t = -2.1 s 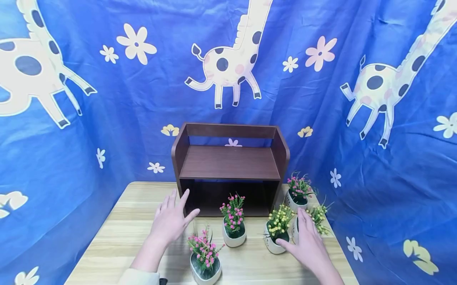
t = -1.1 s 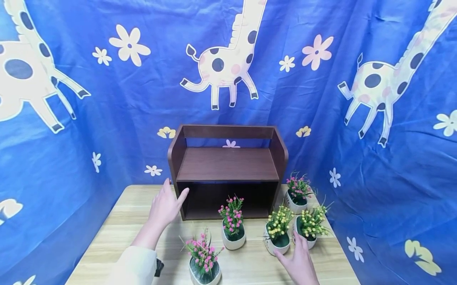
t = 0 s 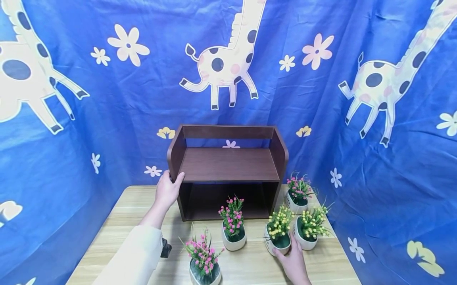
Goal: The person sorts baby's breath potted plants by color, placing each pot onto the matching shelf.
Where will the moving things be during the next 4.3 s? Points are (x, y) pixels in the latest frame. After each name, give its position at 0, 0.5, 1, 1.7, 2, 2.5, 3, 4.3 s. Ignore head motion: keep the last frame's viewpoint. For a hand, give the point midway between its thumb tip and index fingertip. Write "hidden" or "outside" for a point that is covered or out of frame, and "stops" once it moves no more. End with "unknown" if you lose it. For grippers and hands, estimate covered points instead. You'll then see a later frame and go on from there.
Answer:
yellow flowers in white pot: (278, 234) (279, 233) (279, 234) (277, 231) (274, 228) (274, 219) (272, 211) (268, 183)
right hand: (271, 241) (271, 241) (271, 242) (270, 239) (268, 235) (267, 227) (265, 220) (260, 193)

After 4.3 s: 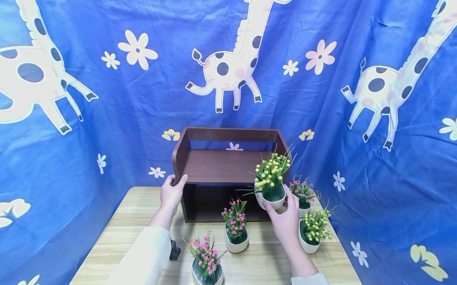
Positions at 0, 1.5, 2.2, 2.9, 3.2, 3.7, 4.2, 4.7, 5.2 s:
yellow flowers in white pot: (271, 184) (264, 164) (263, 157) (263, 153) stops
right hand: (263, 194) (256, 171) (254, 165) (253, 162) (253, 162) (253, 163) (255, 164) (258, 173) (261, 196)

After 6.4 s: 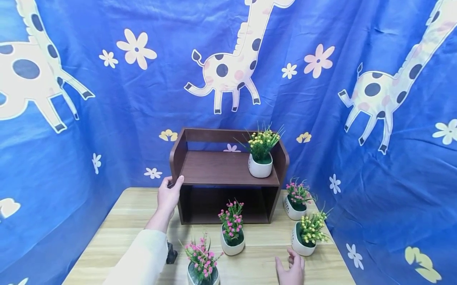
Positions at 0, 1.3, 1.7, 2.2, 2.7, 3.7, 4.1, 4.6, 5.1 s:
yellow flowers in white pot: (308, 233) (308, 233) (308, 232) (307, 232) (307, 238) (292, 234) (283, 226) (266, 215) (249, 201)
right hand: (271, 256) (295, 246) (297, 243) (296, 244) (295, 248) (278, 242) (270, 235) (255, 228) (241, 210)

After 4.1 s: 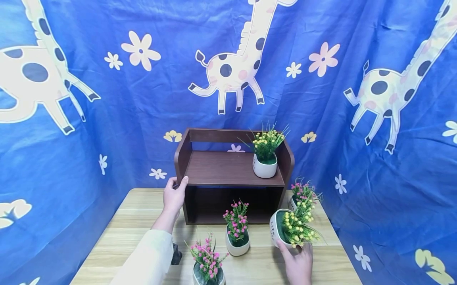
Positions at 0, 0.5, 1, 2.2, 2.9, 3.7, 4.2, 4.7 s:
yellow flowers in white pot: (290, 227) (275, 216) (260, 202) (230, 172) (227, 163) (224, 157) stops
right hand: (276, 236) (261, 229) (245, 211) (220, 181) (217, 172) (213, 168) stops

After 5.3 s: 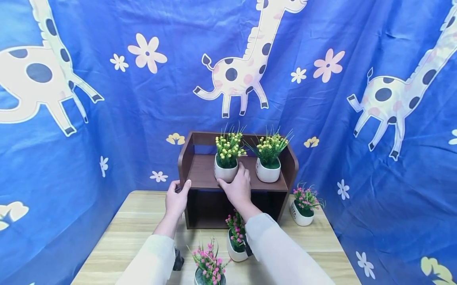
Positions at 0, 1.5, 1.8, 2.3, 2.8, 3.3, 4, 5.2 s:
pink flowers in white pot: (236, 238) (236, 238) (236, 238) (236, 238) (236, 238) (241, 234) (239, 231) (241, 216)
right hand: (216, 170) (241, 209) (243, 219) (243, 239) (236, 246) (232, 245) (230, 242) (233, 224)

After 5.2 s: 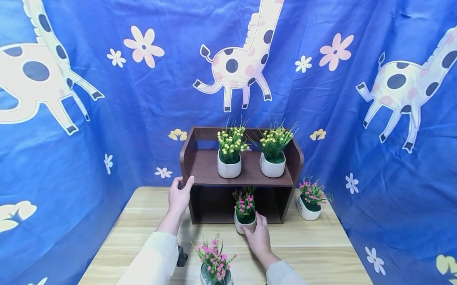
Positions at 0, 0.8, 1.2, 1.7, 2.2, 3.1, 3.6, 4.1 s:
right hand: (237, 220) (235, 213) (233, 212) (233, 212) (233, 211) (235, 208) (237, 212) (236, 226)

